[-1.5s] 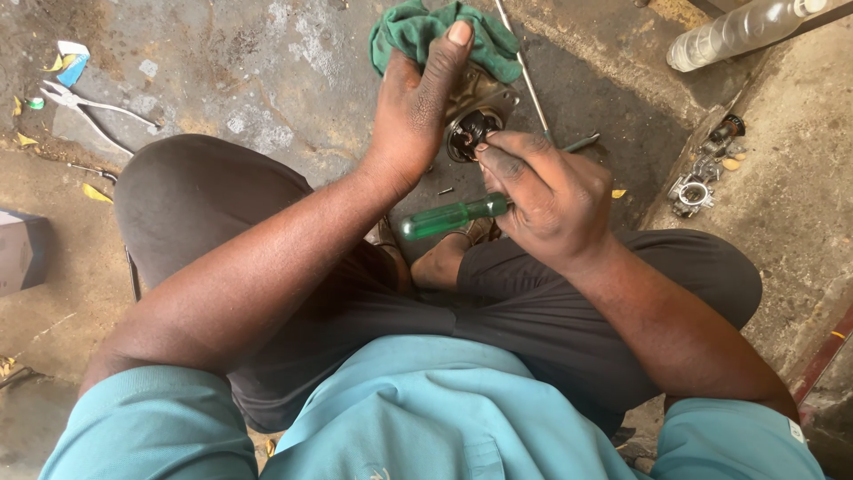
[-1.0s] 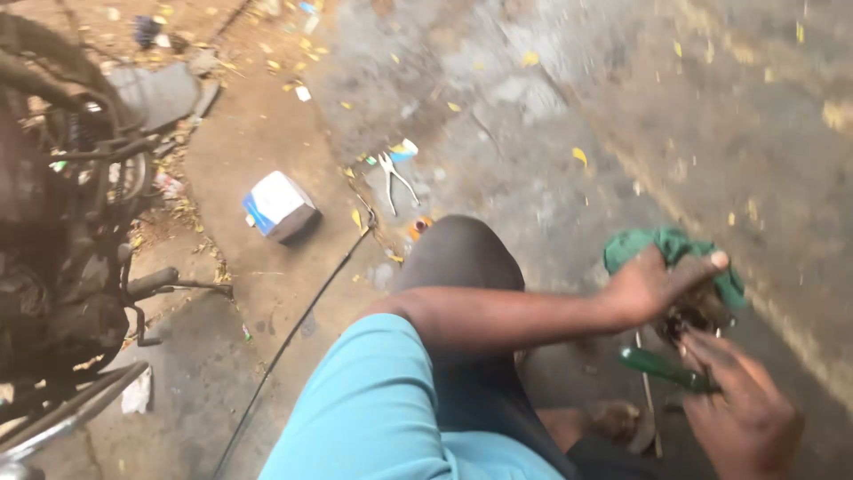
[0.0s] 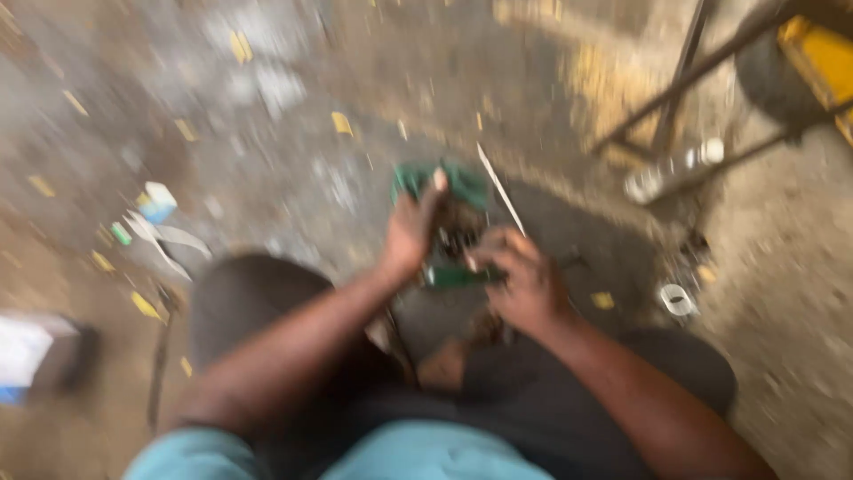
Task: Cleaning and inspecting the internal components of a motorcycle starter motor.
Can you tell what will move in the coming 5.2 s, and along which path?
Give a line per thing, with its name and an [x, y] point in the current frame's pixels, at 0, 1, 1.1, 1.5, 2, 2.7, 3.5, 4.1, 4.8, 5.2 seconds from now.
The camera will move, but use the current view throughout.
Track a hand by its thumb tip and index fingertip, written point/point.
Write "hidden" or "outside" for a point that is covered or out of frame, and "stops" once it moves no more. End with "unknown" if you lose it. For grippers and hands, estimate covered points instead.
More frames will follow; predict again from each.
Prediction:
green-handled screwdriver: [482, 275] [499, 279] [495, 280] [488, 286] [513, 277] [499, 256] [523, 239] [489, 267] [477, 248] [462, 255]
green cloth rag: [433, 184] [437, 180] [439, 183] [442, 180] [445, 182] [441, 187] [452, 193] [444, 205] [449, 209] [447, 198]
starter motor brush housing: [458, 232] [472, 234] [472, 237] [462, 230] [465, 231] [468, 225] [472, 244] [470, 244] [460, 267] [454, 239]
left hand: [441, 182]/[440, 201] [473, 198]/[455, 191] [470, 194]/[456, 190] [440, 173]/[454, 190] [446, 175]/[460, 197] [454, 180]/[464, 200] [458, 180]/[479, 204] [469, 191]/[477, 220] [479, 206]/[482, 224] [457, 191]/[467, 214]
right hand: [484, 277]/[472, 252] [476, 273]/[475, 255] [475, 276]/[474, 256] [464, 278]/[467, 242] [479, 273]/[476, 258] [473, 266]/[486, 250] [498, 248]/[505, 241] [475, 272]/[479, 251] [476, 262]/[478, 235] [469, 263]/[470, 242]

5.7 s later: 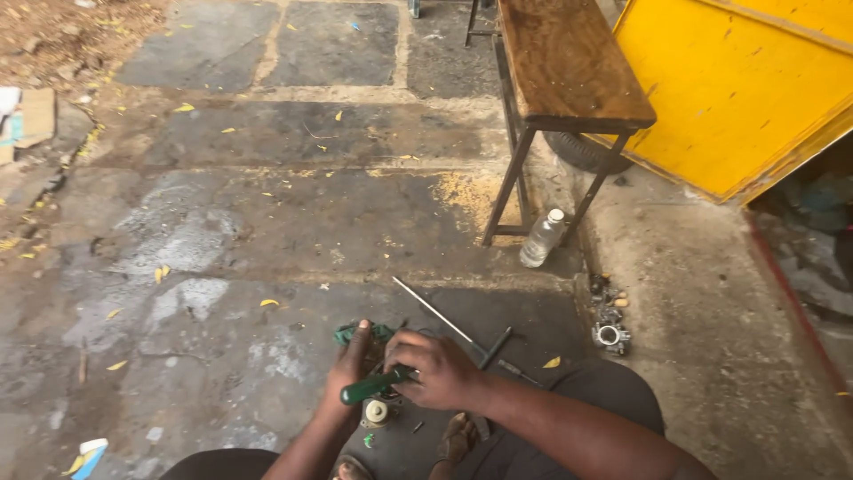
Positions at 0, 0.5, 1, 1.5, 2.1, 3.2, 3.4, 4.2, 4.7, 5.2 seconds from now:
green-handled screwdriver: [395, 377] [389, 397] [674, 206] [435, 329] [489, 288] [460, 317] [454, 315] [464, 309] [521, 285] [434, 354]
green cloth rag: [360, 333] [359, 338] [330, 318] [402, 350] [409, 352] [378, 336] [371, 331] [382, 330] [321, 309] [389, 340]
starter motor brush housing: [378, 367] [373, 377] [334, 359] [404, 431] [413, 429] [381, 397] [377, 388] [381, 387] [336, 348] [368, 406]
left hand: [360, 326]/[380, 338] [361, 330]/[376, 345] [298, 316]/[330, 315] [403, 370]/[411, 354] [412, 368]/[415, 356] [369, 338]/[394, 349] [359, 331]/[390, 346] [362, 331]/[392, 345] [299, 309]/[335, 302] [358, 344]/[392, 360]
right hand: [392, 382]/[392, 370] [401, 384]/[389, 378] [586, 196]/[558, 184] [400, 349]/[416, 352] [445, 295]/[452, 306] [431, 333]/[436, 332] [429, 328]/[428, 320] [443, 309]/[441, 303] [515, 283]/[498, 294] [430, 374]/[431, 358]

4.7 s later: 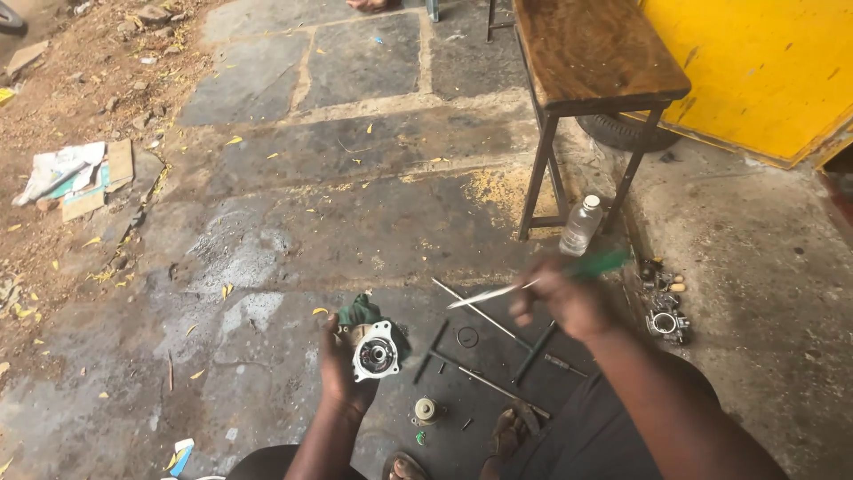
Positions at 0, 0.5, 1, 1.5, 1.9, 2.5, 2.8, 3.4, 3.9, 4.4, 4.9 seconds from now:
green-handled screwdriver: [546, 279] [470, 352] [468, 343] [561, 248] [597, 235] [499, 324] [464, 345] [537, 254] [543, 291] [529, 317] [529, 312]
green cloth rag: [357, 315] [421, 341] [427, 345] [418, 338] [381, 317] [435, 357] [410, 335] [495, 316] [333, 304] [357, 377] [358, 366]
starter motor brush housing: [373, 351] [406, 405] [419, 416] [409, 403] [388, 374] [397, 409] [399, 401] [464, 387] [343, 346] [344, 337] [353, 338]
left hand: [337, 316]/[370, 307] [394, 346]/[427, 361] [417, 359]/[440, 361] [400, 346]/[428, 359] [352, 328]/[394, 331] [379, 349]/[427, 353] [379, 342]/[418, 355] [437, 340]/[454, 341] [294, 314]/[325, 309] [305, 301]/[325, 294] [313, 298]/[341, 301]
right hand: [540, 277]/[524, 290] [464, 372]/[464, 357] [454, 354]/[453, 356] [562, 245]/[548, 242] [610, 221]/[584, 226] [478, 326]/[474, 320] [461, 364]/[457, 366] [529, 260]/[529, 254] [530, 287]/[535, 281] [538, 324]/[531, 305] [543, 321]/[540, 306]

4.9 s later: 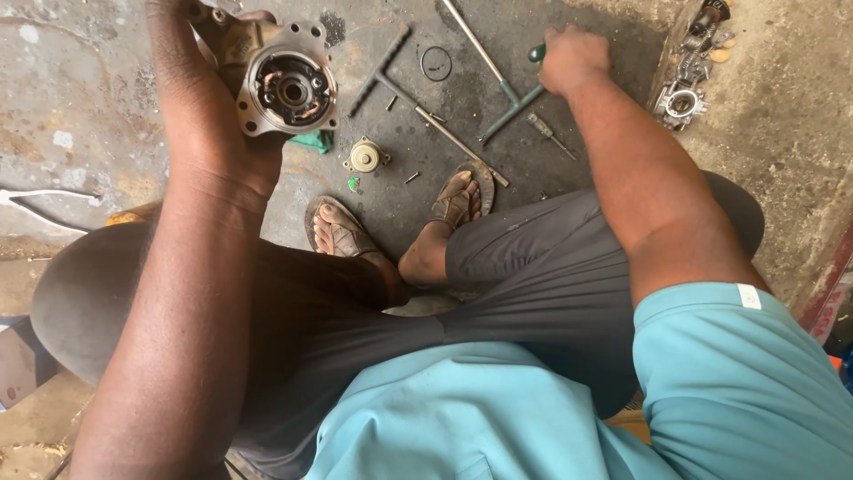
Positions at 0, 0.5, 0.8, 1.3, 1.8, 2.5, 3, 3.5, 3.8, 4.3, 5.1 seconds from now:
green-handled screwdriver: [544, 55] [548, 83] stops
green cloth rag: [312, 140] [312, 140] [312, 140] [312, 140] [312, 140] [312, 140] [264, 126] [451, 163] [354, 159] [358, 117] [405, 164]
starter motor brush housing: [277, 77] [286, 62] [287, 113] [291, 155] [294, 187] hidden hidden [296, 224] stops
cylindrical metal motor casing: [365, 157] [365, 157] [368, 166] [435, 73] [440, 70] [351, 58] [315, 54] [331, 55] [332, 67] [333, 89] [364, 97]
left hand: outside [218, 5]/[237, 7] [292, 62]/[255, 70] [333, 164]/[315, 160] [340, 145]/[329, 139] [396, 97]/[351, 4] [372, 95]/[330, 26] [380, 106]/[362, 46] [422, 182]/[422, 88] [384, 96]/[354, 60] [397, 124]/[392, 59]
right hand: [553, 69]/[555, 45] [429, 124]/[431, 103] [376, 183]/[369, 162] [453, 12]/[408, 29] outside/[402, 30] [345, 96]/[329, 64] [353, 61]/[324, 55] [508, 112]/[506, 68] [379, 200]/[328, 141] [377, 140]/[371, 36] [430, 188]/[428, 108]

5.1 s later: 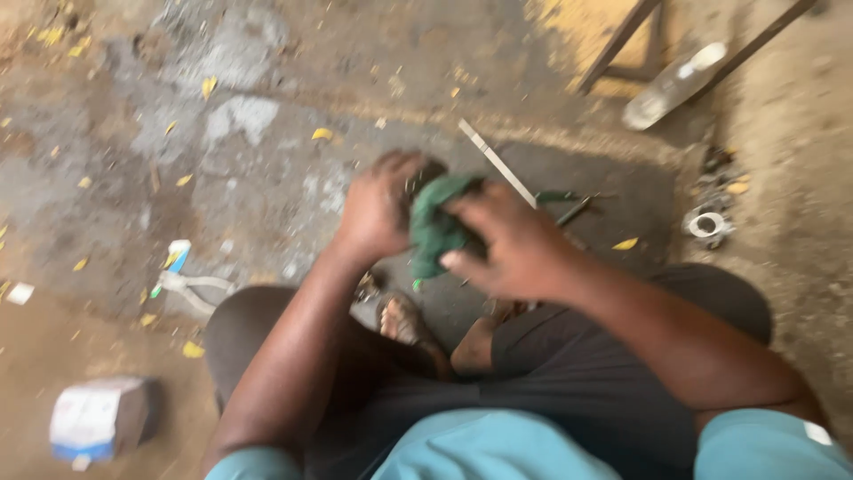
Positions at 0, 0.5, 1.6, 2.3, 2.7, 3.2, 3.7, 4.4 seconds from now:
green cloth rag: [437, 224] [465, 221] [496, 185] [470, 219] [463, 201] [453, 216] [461, 182] [437, 186]
cylindrical metal motor casing: [416, 191] [420, 209] [422, 205] [416, 204] [409, 195] [413, 203] [376, 180] [402, 184]
left hand: [436, 210]/[436, 170] [433, 244]/[439, 199] [428, 238]/[430, 206] [435, 246]/[441, 203] [430, 232]/[430, 192] [429, 233]/[428, 183] [419, 197]/[398, 157] [435, 210]/[414, 162]
right hand: [455, 251]/[456, 196] [490, 213]/[487, 216] [517, 178]/[500, 140] [486, 193]/[471, 184] [503, 163]/[500, 164] [484, 221]/[477, 199] [514, 187]/[506, 173] [449, 226]/[464, 196]

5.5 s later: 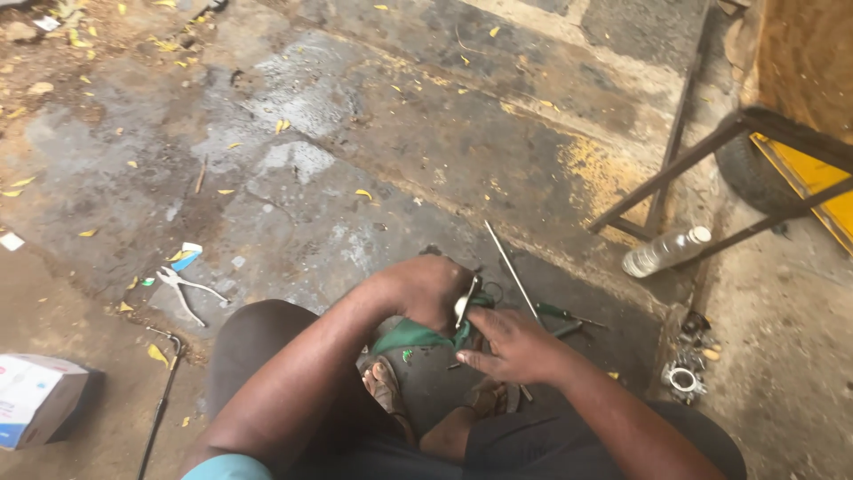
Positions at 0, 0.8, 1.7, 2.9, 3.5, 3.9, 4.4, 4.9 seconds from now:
green cloth rag: [424, 333] [486, 299] [489, 295] [512, 274] [479, 288] [500, 279] [490, 302] [497, 284]
cylindrical metal motor casing: [462, 301] [477, 288] [479, 288] [452, 240] [473, 265] [489, 255] stops
left hand: [446, 332]/[464, 307] [475, 310]/[482, 281] [474, 301]/[487, 268] [462, 262]/[469, 234] [479, 266]/[484, 241] [487, 269]/[495, 234] [496, 278]/[499, 237] [503, 277]/[503, 223]
right hand: [464, 360]/[464, 315] [475, 331]/[474, 287] [472, 324]/[480, 292] [558, 290]/[547, 277] [491, 310]/[489, 289] [485, 306]/[502, 275] [503, 286]/[511, 271] [515, 272]/[519, 263]

